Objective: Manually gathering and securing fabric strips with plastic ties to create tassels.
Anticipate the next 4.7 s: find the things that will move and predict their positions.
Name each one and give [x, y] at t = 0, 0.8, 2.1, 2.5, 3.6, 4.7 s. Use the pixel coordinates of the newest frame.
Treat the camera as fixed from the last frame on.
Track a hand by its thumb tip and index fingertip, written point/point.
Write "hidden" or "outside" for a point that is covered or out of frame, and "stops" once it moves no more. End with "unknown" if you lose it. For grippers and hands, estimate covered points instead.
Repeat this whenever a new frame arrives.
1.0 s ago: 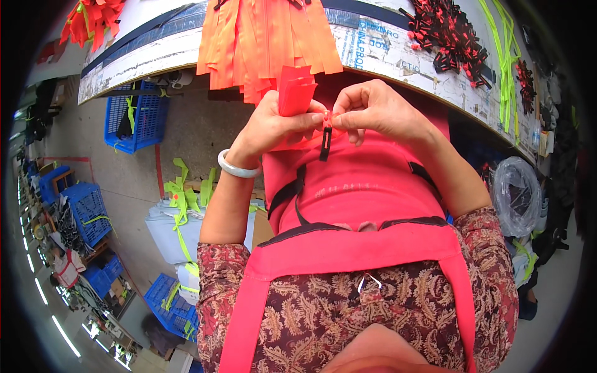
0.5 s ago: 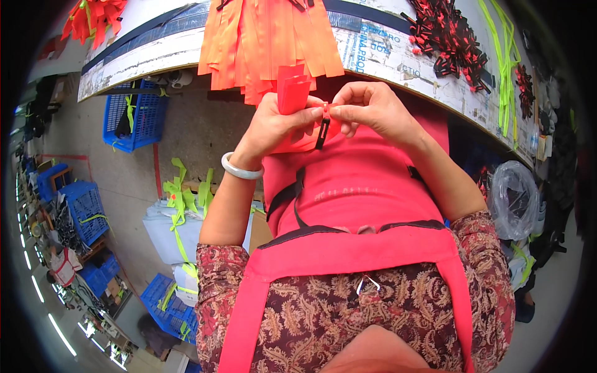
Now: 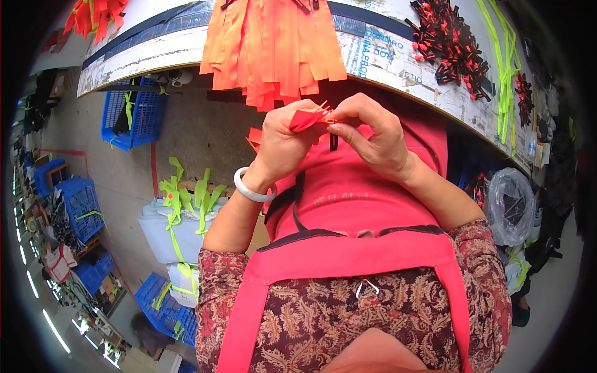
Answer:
bunch of orange zipper strips: [302, 122] [308, 128] [312, 121] [316, 116] [325, 104] [336, 92]
red zipper slider with black pull tab: [334, 139] [333, 144] [335, 145] [335, 142] [361, 127] [370, 122]
left hand: [328, 125]/[328, 123] [329, 131]/[332, 127] [331, 130]/[335, 129] [334, 128]/[334, 128] [351, 105]/[356, 107] [369, 100]/[371, 99]
right hand: [333, 129]/[337, 118] [332, 133]/[336, 122] [333, 132]/[339, 126] [338, 127]/[343, 122] [361, 104]/[363, 111] [379, 107]/[377, 109]

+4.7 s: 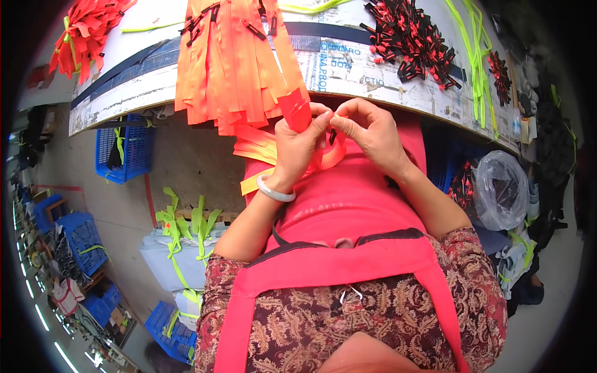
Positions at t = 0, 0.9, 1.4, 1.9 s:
bunch of orange zipper strips: [296, 113] [274, 115] [288, 126] [212, 127]
red zipper slider with black pull tab: [332, 135] [303, 139] [309, 152] [280, 107]
single orange zipper strip: [332, 157] [307, 161] [292, 163] [273, 149]
left hand: [328, 114]/[330, 113] [303, 125]/[304, 123] [308, 137]/[306, 133] [239, 121]/[241, 112]
right hand: [337, 120]/[338, 121] [310, 118]/[311, 123] [309, 111]/[311, 116] [267, 121]/[265, 119]

